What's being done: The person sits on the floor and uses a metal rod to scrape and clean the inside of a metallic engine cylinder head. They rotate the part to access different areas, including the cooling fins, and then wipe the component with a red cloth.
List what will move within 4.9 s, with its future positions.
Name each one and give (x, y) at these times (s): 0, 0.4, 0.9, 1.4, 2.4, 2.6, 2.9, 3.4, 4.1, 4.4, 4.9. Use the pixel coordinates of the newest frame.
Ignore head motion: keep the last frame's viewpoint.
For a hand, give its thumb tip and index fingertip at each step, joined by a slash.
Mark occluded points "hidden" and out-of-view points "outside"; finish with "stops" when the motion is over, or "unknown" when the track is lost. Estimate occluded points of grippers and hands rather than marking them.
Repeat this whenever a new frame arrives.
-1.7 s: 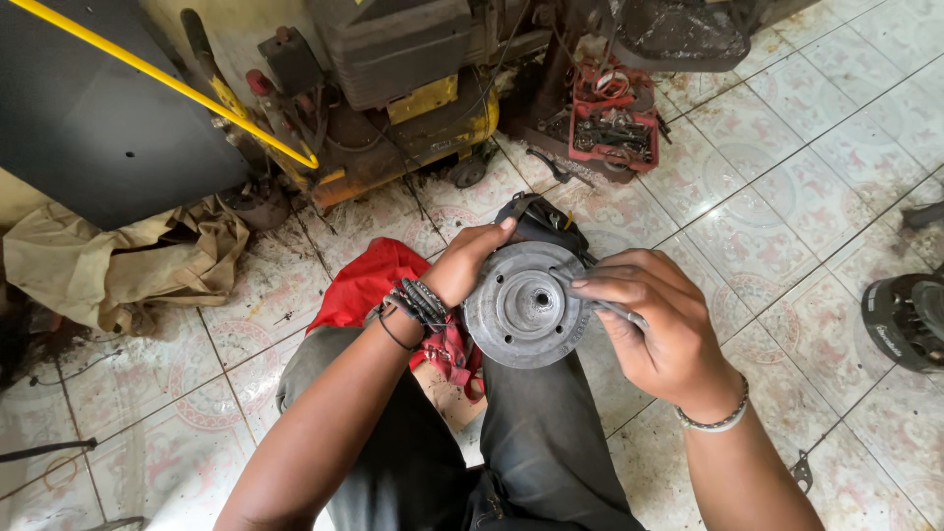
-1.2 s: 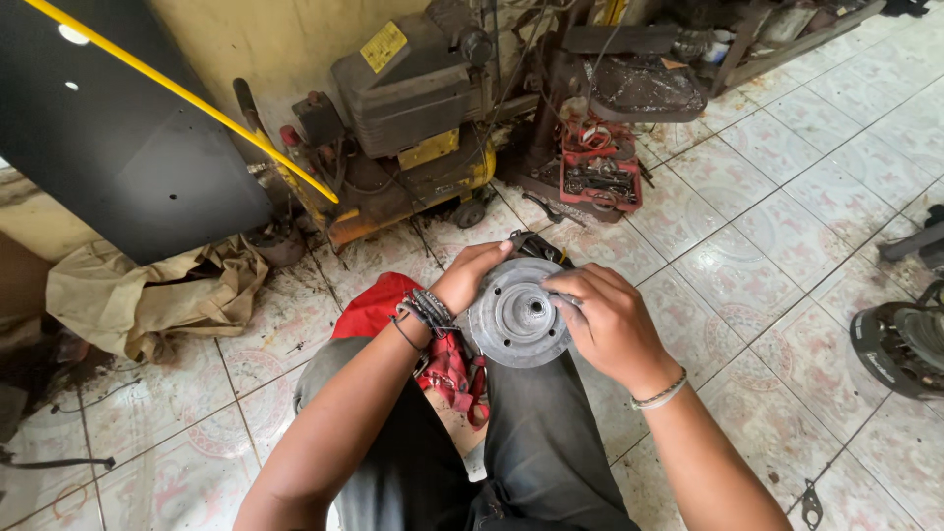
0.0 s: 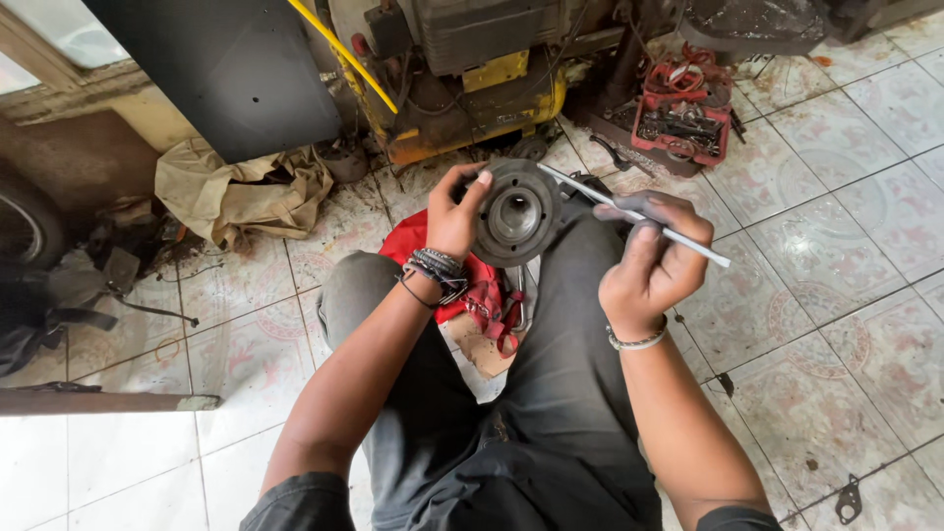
round finned metal cylinder head: (513, 212) (499, 185) (495, 173) (497, 181) (462, 174) (465, 176) (469, 172) (463, 174) (472, 176) (472, 178) (462, 179)
thin metal rod: (634, 215) (565, 167) (527, 166) (512, 159) (571, 157) (552, 168) (516, 165) (557, 166) (527, 160) (548, 179) (528, 191)
left hand: (487, 175)/(486, 164) (447, 164)/(458, 155) (451, 156)/(456, 146) (462, 164)/(465, 152) (411, 166)/(420, 168) (411, 163)/(421, 156) (421, 158)/(427, 148) (413, 163)/(419, 155) (422, 163)/(428, 154) (430, 161)/(430, 154) (411, 165)/(420, 164)
right hand: (656, 223)/(650, 212) (580, 175)/(577, 169) (531, 174)/(532, 170) (506, 157)/(502, 145) (588, 156)/(590, 154) (563, 167)/(562, 163) (503, 156)/(496, 144) (568, 173)/(570, 167) (528, 160)/(523, 151) (564, 186)/(560, 181) (545, 189)/(536, 188)

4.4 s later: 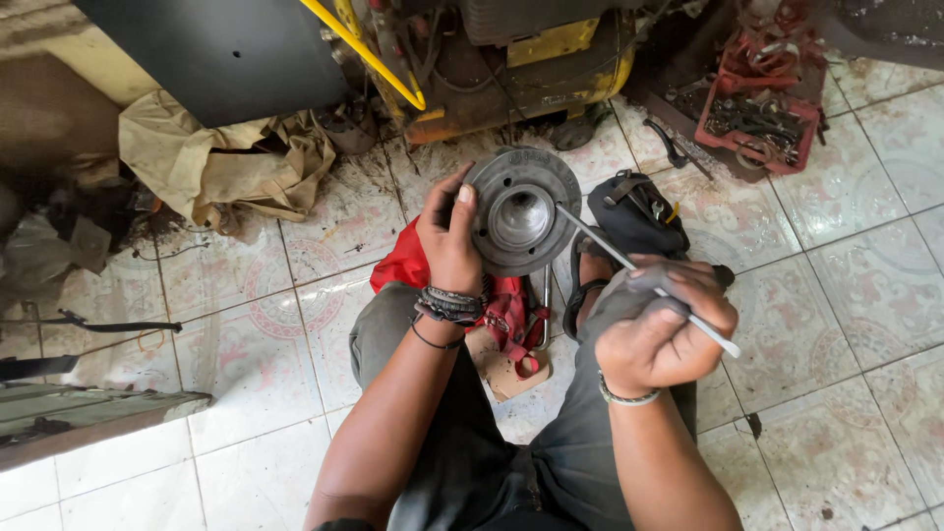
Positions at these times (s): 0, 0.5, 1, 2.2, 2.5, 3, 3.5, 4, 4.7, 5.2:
round finned metal cylinder head: (521, 211) (505, 204) (493, 197) (494, 199) (496, 201) (497, 200) (500, 199) (485, 194) (589, 202) (517, 177)
thin metal rod: (647, 279) (613, 284) (586, 282) (618, 298) (610, 289) (619, 298) (539, 264) (662, 268) (730, 152) (655, 109)
left hand: (468, 187)/(468, 171) (441, 183)/(451, 177) (427, 182)/(434, 166) (428, 184)/(437, 165) (427, 184)/(440, 167) (425, 186)/(434, 169) (437, 179)/(444, 164) (428, 177)/(427, 164) (499, 211)/(518, 164) (477, 152)/(466, 133)
right hand: (677, 305)/(662, 278) (642, 292)/(623, 276) (590, 283)/(571, 272) (644, 313)/(624, 287) (628, 302)/(608, 277) (642, 307)/(618, 285) (528, 259)/(516, 240) (683, 279)/(679, 263) (722, 144)/(698, 125) (663, 120)/(643, 107)

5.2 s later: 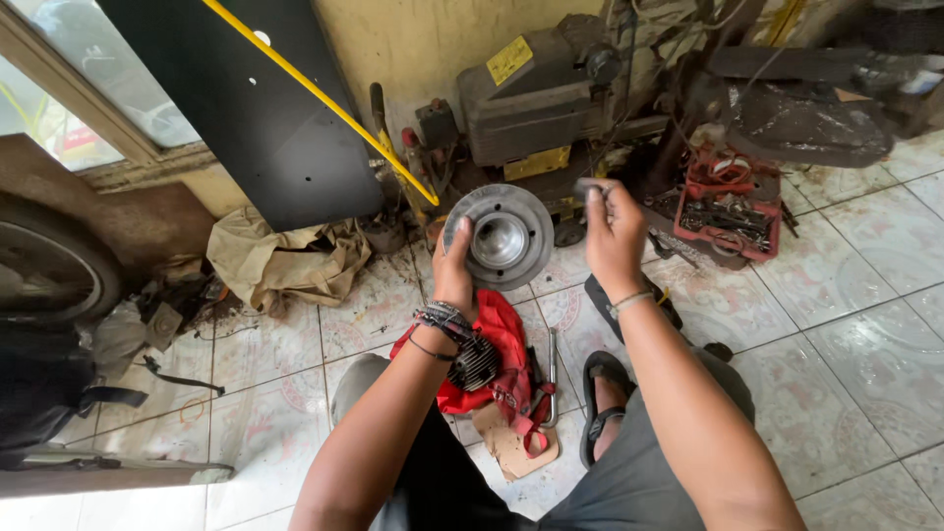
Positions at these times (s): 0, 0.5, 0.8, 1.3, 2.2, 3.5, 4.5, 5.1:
thin metal rod: (588, 187) (610, 229) (578, 245) (553, 237) (566, 234) (600, 241) (572, 245) (601, 239)
left hand: (467, 217)/(462, 209) (454, 211)/(453, 209) (452, 220)/(450, 219) (455, 224)/(451, 227) (453, 225)/(450, 222) (448, 224)/(449, 221) (454, 237)/(455, 239) (455, 227)/(473, 222)
right hand: (595, 194)/(580, 187) (621, 229)/(617, 227) (587, 245)/(583, 247) (557, 244)/(549, 237) (571, 237)/(567, 236) (623, 249)/(612, 245) (581, 242)/(573, 242) (632, 236)/(621, 238)

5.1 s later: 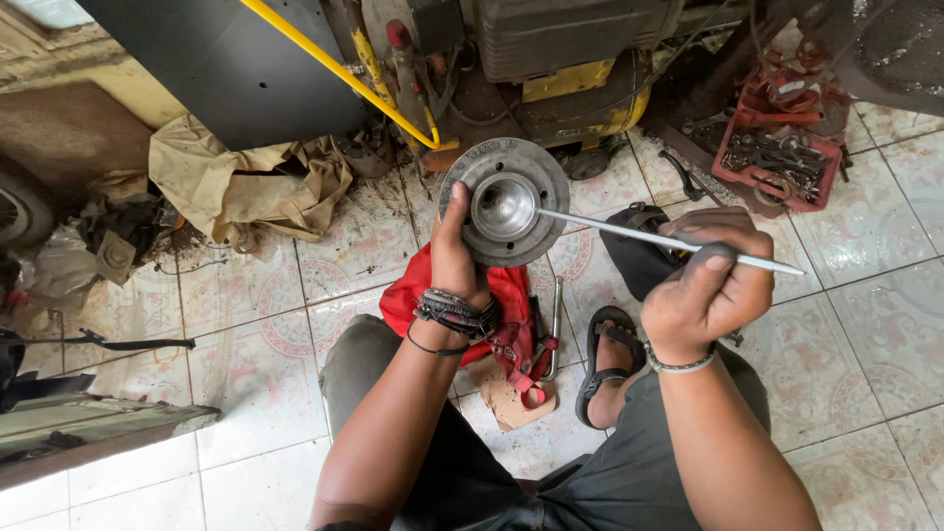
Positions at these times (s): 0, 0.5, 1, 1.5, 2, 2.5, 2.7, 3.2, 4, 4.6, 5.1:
thin metal rod: (671, 242) (578, 275) (544, 276) (527, 277) (627, 300) (596, 286) (581, 283) (529, 270) (564, 276) (688, 252) (589, 284)
left hand: (460, 186)/(484, 175) (466, 183)/(449, 192) (444, 188)/(451, 188) (455, 166)/(439, 178) (463, 184)/(449, 191) (464, 183)/(454, 179) (471, 192)/(459, 186) (442, 182)/(446, 178) (453, 173)/(440, 181) (449, 186)/(462, 170) (445, 208)/(459, 178)
right hand: (724, 252)/(698, 238) (577, 300)/(569, 273) (536, 301)/(525, 275) (515, 271)/(508, 260) (626, 317)/(626, 300) (605, 318)/(596, 286) (580, 315)/(578, 286) (514, 282)/(519, 271) (559, 293)/(552, 282) (735, 260)/(695, 240) (591, 214)/(572, 217)

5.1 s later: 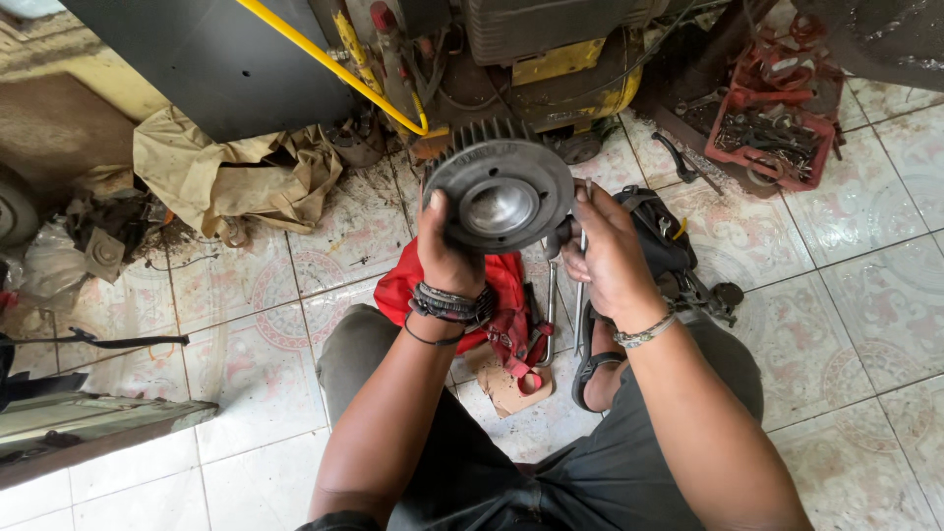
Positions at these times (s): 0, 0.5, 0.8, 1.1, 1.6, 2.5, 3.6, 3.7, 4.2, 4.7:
round finned metal cylinder head: (499, 192) (511, 195) (535, 194) (561, 207) (540, 221) (506, 187) (514, 192) (518, 192) (513, 192) (499, 184)
thin metal rod: (583, 268) (606, 252) (626, 242) (652, 233) (632, 196) (621, 232) (634, 251) (625, 255) (637, 250) (647, 270)
left hand: (435, 195)/(448, 164) (422, 180)/(470, 155) (455, 179)/(503, 175) (476, 190)/(535, 208) (459, 197)/(526, 203) (429, 168)/(494, 170) (449, 177)/(499, 174) (454, 179)/(498, 177) (446, 182)/(500, 178) (425, 172)/(485, 167)
right hand: (583, 197)/(564, 201) (593, 185)/(583, 217) (624, 175)/(606, 206) (646, 163)/(632, 201) (612, 182)/(594, 164) (630, 203)/(622, 131) (570, 192)/(572, 185) (565, 190)/(569, 188) (567, 189)/(566, 188) (585, 200)/(583, 193)

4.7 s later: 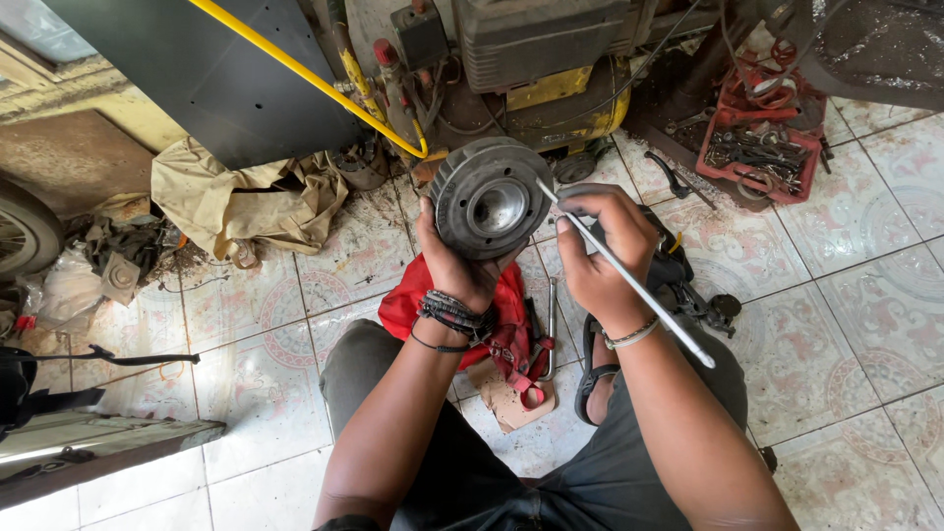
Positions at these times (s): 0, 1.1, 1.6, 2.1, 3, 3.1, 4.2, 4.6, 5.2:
round finned metal cylinder head: (491, 199) (508, 207) (511, 214) (498, 202) (502, 209) (503, 212) (507, 213) (508, 217) (502, 205)
thin metal rod: (625, 273) (605, 266) (609, 261) (638, 264) (588, 264) (578, 269) (613, 245) (587, 241) (636, 241)
left hand: (421, 189)/(478, 184) (449, 196)/(494, 195) (448, 200)/(503, 198) (421, 192)/(488, 189) (437, 195)/(495, 195) (442, 198)/(498, 196) (442, 198)/(500, 199) (447, 200)/(503, 201) (430, 199)/(493, 197)
right hand: (567, 210)/(564, 204) (552, 205)/(550, 199) (550, 205)/(547, 202) (579, 205)/(575, 201) (540, 209)/(538, 201) (535, 212)/(534, 204) (579, 212)/(576, 206) (556, 213)/(547, 204) (609, 215)/(603, 201)

